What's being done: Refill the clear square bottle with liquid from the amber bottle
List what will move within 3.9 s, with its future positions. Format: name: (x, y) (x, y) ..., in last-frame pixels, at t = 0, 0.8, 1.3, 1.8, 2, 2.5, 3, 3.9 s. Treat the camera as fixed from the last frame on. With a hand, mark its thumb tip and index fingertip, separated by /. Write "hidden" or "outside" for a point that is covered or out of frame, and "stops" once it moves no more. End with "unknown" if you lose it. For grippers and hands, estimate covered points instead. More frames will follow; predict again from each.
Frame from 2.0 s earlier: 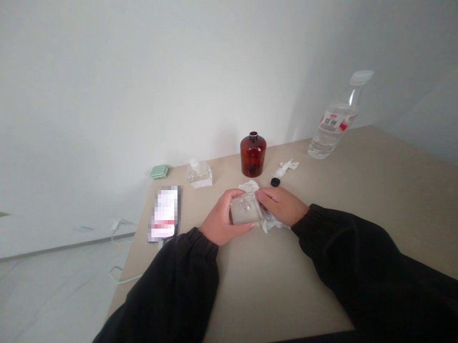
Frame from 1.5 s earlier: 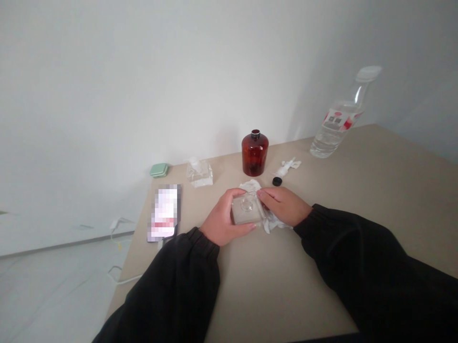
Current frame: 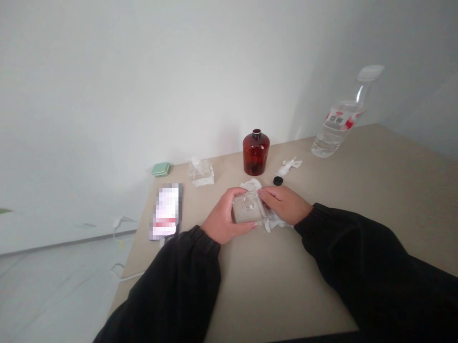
clear square glass bottle: (248, 208) (248, 207) (248, 209) (248, 209) (248, 208) (256, 204) stops
right hand: (257, 190)/(267, 205) (257, 190)/(268, 204) (255, 199)/(248, 197) (243, 205)/(244, 199) (245, 203)/(249, 197) (252, 197)/(256, 193) (254, 210)/(251, 186) (284, 177)/(288, 176)

